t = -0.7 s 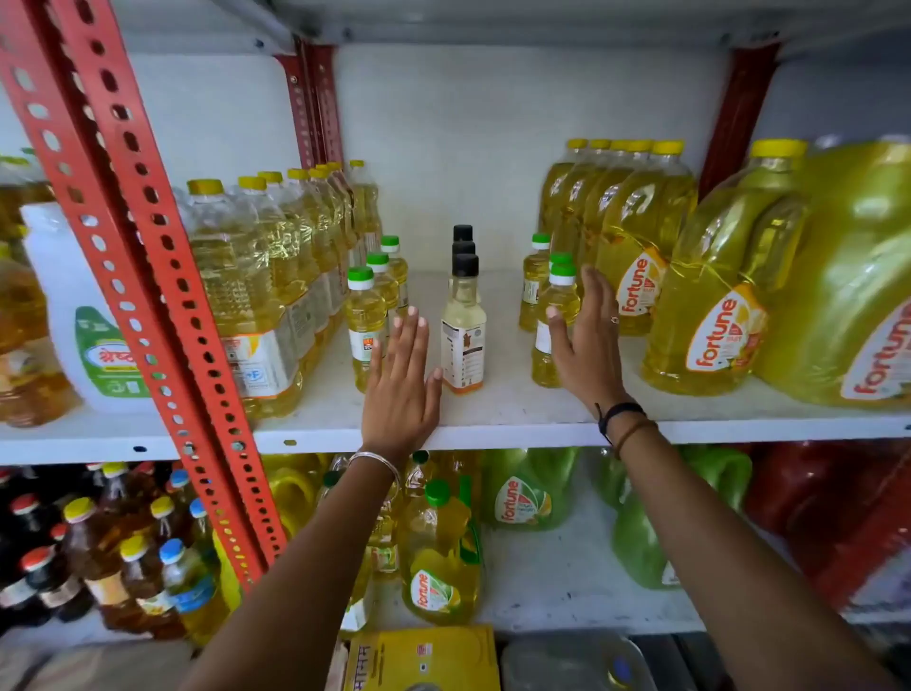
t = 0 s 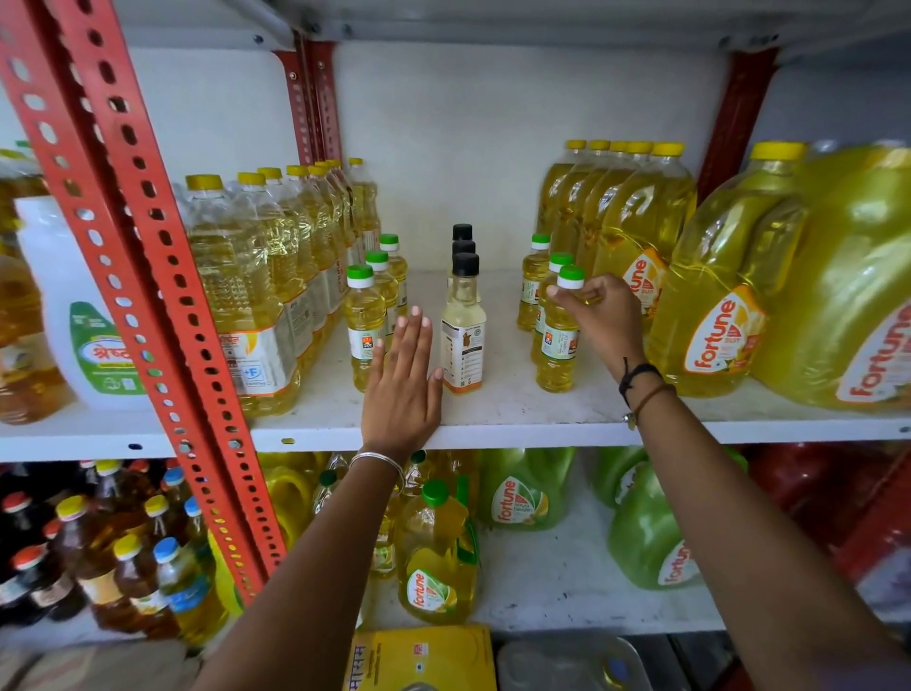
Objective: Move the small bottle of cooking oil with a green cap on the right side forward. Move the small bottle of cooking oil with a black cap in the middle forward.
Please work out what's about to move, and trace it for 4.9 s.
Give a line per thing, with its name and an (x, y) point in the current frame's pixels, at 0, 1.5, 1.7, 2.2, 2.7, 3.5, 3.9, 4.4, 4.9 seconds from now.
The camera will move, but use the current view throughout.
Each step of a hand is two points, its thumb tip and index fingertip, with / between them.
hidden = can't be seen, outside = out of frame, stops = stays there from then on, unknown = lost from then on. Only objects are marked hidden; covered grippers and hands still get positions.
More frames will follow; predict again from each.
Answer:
small green-capped oil bottle: (559, 335) (580, 357) (580, 358) (583, 351) stops
left hand: (437, 365)/(422, 318) (436, 366)/(421, 319) (437, 366)/(420, 319) (386, 363)/(366, 314) stops
right hand: (551, 284)/(575, 293) (564, 322)/(577, 316) (564, 324)/(580, 315) (518, 301)/(537, 281) (466, 300)/(475, 280) (453, 296)/(482, 291) (450, 297)/(483, 298) (453, 295)/(468, 292) (454, 297)/(465, 293)

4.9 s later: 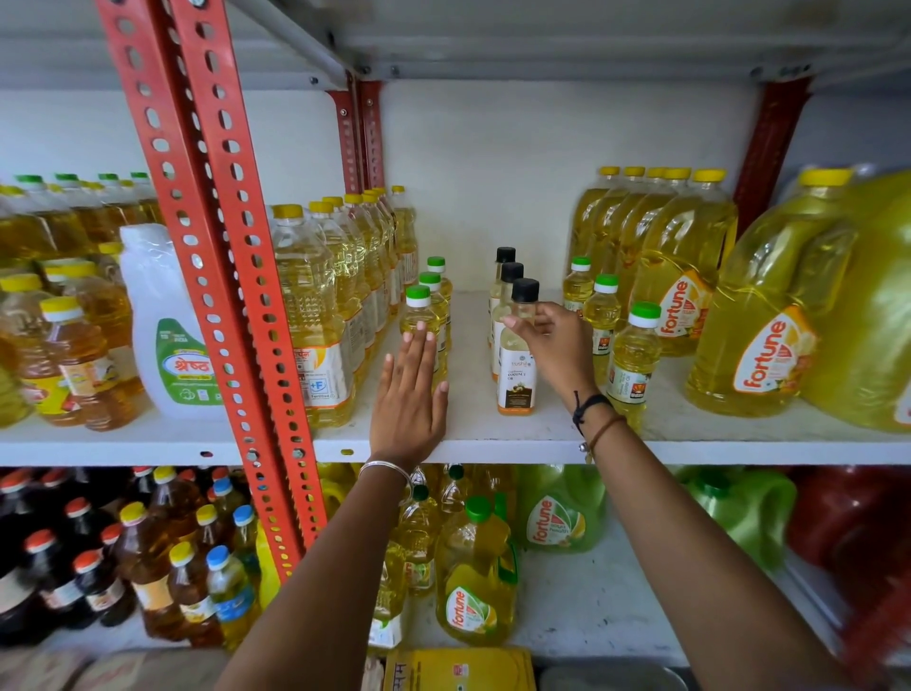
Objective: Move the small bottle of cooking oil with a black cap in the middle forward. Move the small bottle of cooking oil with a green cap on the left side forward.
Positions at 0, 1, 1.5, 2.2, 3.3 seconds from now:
small green-capped oil bottle: (419, 323) (419, 323) (419, 323) (417, 350) (415, 353)
left hand: (443, 376)/(427, 332) (443, 377)/(427, 333) (383, 355)/(364, 305) (340, 337)/(331, 282) (333, 336)/(318, 281)
right hand: (507, 316)/(517, 312) (512, 330)/(526, 328) (503, 330)/(525, 314) (401, 325)/(422, 300) (396, 326)/(413, 313)

